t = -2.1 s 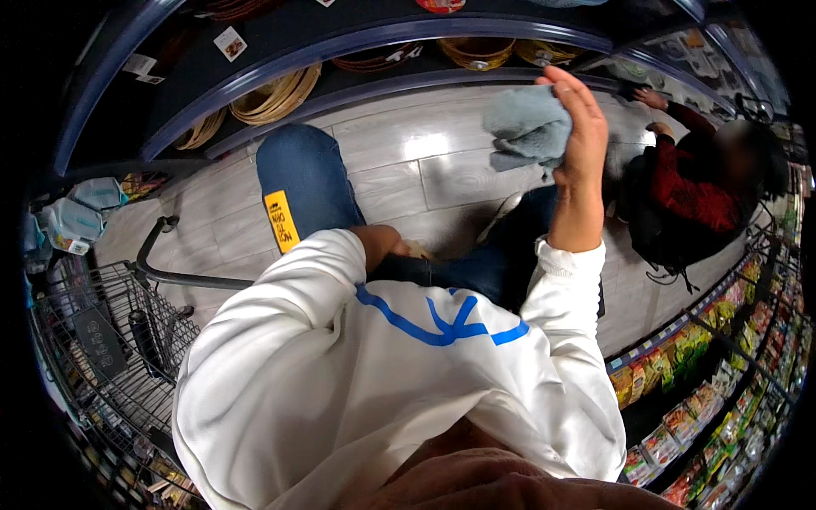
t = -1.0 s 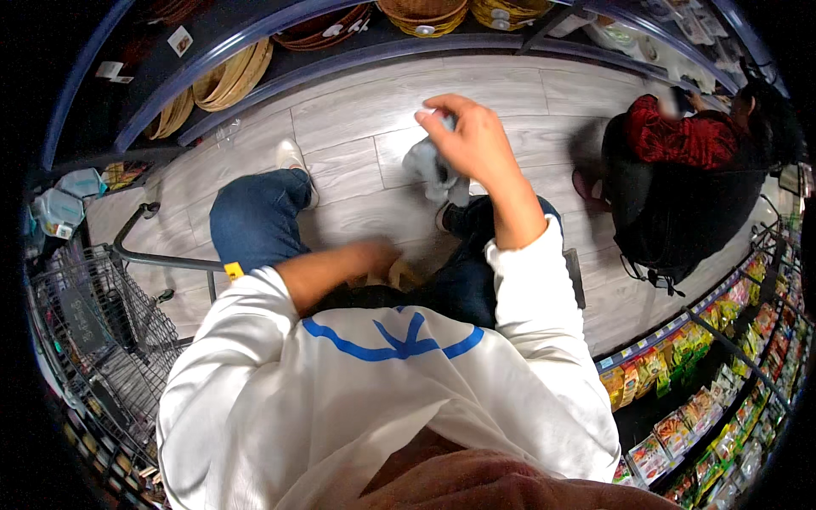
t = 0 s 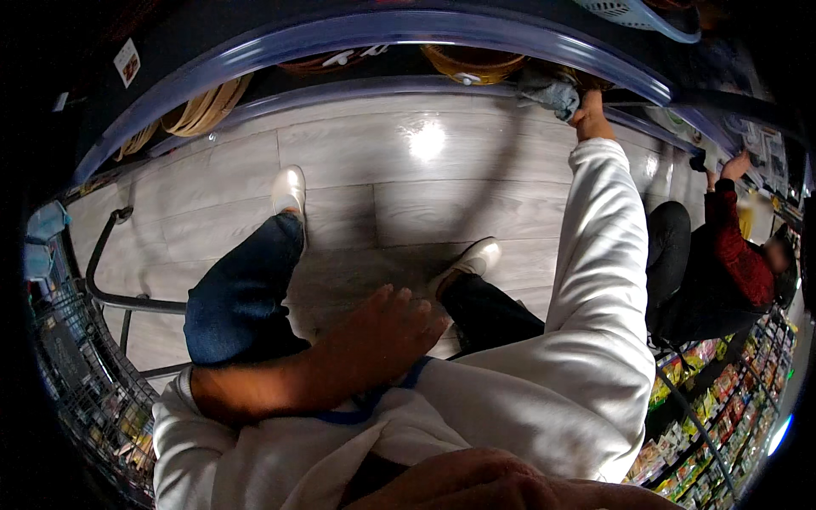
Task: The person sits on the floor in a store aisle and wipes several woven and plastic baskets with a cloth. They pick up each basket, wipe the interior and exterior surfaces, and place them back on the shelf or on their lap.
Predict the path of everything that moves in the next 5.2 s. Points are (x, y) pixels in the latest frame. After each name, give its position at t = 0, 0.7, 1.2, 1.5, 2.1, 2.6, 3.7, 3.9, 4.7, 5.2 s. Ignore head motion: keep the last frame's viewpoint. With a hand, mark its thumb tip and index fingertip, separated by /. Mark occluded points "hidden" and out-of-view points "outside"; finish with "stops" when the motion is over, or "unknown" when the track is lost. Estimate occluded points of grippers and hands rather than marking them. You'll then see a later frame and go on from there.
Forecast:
gray-blue cloth: (551, 94) (561, 103) (561, 106) (530, 134) (525, 238) (486, 205) (486, 183) (464, 179) (367, 165) (344, 82)
stack of yellow woven baskets: (561, 74) (564, 71) (572, 77) (559, 110) (561, 226) (535, 262) stops
stack of tan and yellow baskets: (473, 62) (473, 62) (473, 62) (473, 62) (473, 62) (473, 62) (474, 118) (462, 199) (340, 232) (340, 232)
stack of brown round baskets: (329, 60) (329, 60) (329, 60) (329, 60) (329, 60) (329, 60) (329, 60) (329, 60) (329, 60) (298, 55)
left hand: (419, 343)/(442, 317) (417, 335)/(445, 313) (420, 319)/(440, 300) (430, 305)/(440, 289) (427, 317)/(435, 303) (425, 329)/(431, 310) (414, 315)/(419, 295) (420, 312)/(425, 291) (423, 323)/(425, 298) (402, 313)/(387, 254)
right hand: (576, 67)/(556, 70) (590, 84)/(581, 83) (593, 95)/(586, 91) (576, 133)/(565, 131) (552, 240)/(540, 232) (531, 194)/(499, 187) (495, 157)/(482, 153) (473, 225)/(460, 228) (382, 120)/(370, 141) (337, 27)/(336, 39)

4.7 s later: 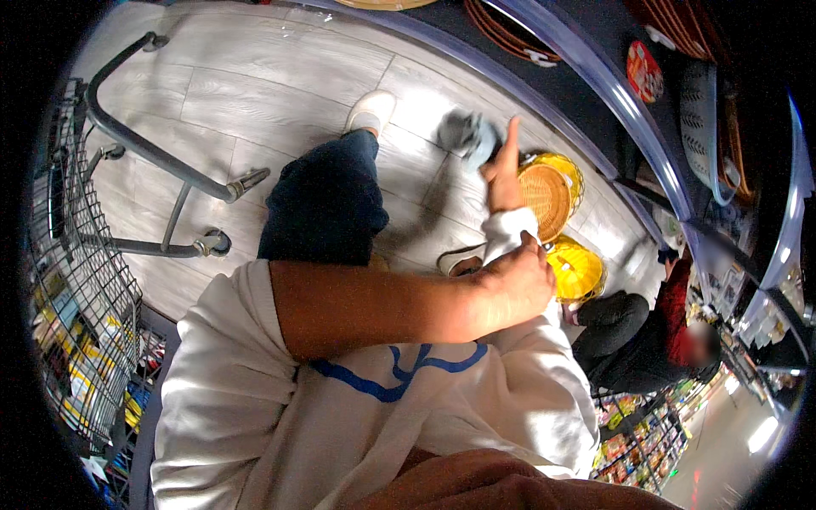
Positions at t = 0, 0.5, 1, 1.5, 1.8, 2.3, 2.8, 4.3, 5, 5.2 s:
gray-blue cloth: (472, 138) (498, 65) (502, 72) (516, 146) (485, 199) (441, 240) hidden (524, 199) stops
stack of brown round baskets: (510, 33) (498, 21) (503, 25) (534, 78) (512, 112) (445, 172) stops
stack of large bamboo trays: (385, 4) (385, 4) (385, 4) (385, 4) (385, 4) (385, 4) (385, 4) (295, 69) (275, 115) (275, 115)
left hand: (530, 288)/(535, 271) (574, 274)/(585, 235) (581, 259)/(596, 217) (562, 283)/(564, 269) (555, 285)/(555, 270) (533, 281)/(534, 269) (534, 257)/(541, 240) (284, 134)/(282, 121) (282, 158)/(298, 165) (267, 67)/(287, 68)
right hand: (517, 118)/(482, 120) (533, 28)/(517, 31) (534, 35)/(525, 33) (524, 132)/(523, 121) (496, 183)/(497, 180) (470, 231)/(468, 230) (468, 228)/(472, 223) (548, 242)/(564, 226) (546, 236)/(562, 217) (546, 234)/(560, 218)

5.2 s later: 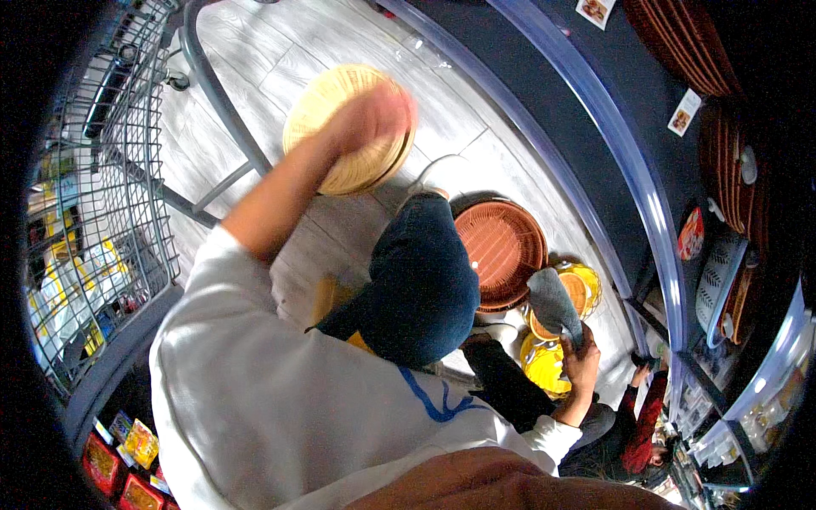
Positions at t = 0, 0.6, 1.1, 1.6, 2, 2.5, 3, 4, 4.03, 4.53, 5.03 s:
gray-blue cloth: (555, 303) (557, 300) (560, 297) (565, 320) (565, 342) (563, 359) (567, 362) (529, 455) (526, 470) (505, 445) (508, 427)
stack of small bamboo trays: hidden outside (448, 3) (407, 46) (319, 100) (317, 96) (316, 87) (298, 258) stops
left hand: (383, 97)/(398, 106) outside (443, 22)/(439, 20) (377, 94)/(373, 86) (324, 145)/(331, 146) (302, 130)/(318, 135) (300, 118)/(314, 126) (488, 484)/(521, 479) (486, 484)/(517, 483) (537, 446)/(538, 443) (516, 411)/(514, 400)
right hand: (565, 337)/(578, 325) (566, 331)/(577, 324) (564, 334)/(579, 322) (567, 348)/(587, 333) (571, 363)/(594, 350) (572, 371)/(591, 359) (576, 373)/(593, 366) (573, 460)/(573, 456) (565, 471)/(561, 471) (511, 465)/(539, 444) (545, 452)/(541, 438)

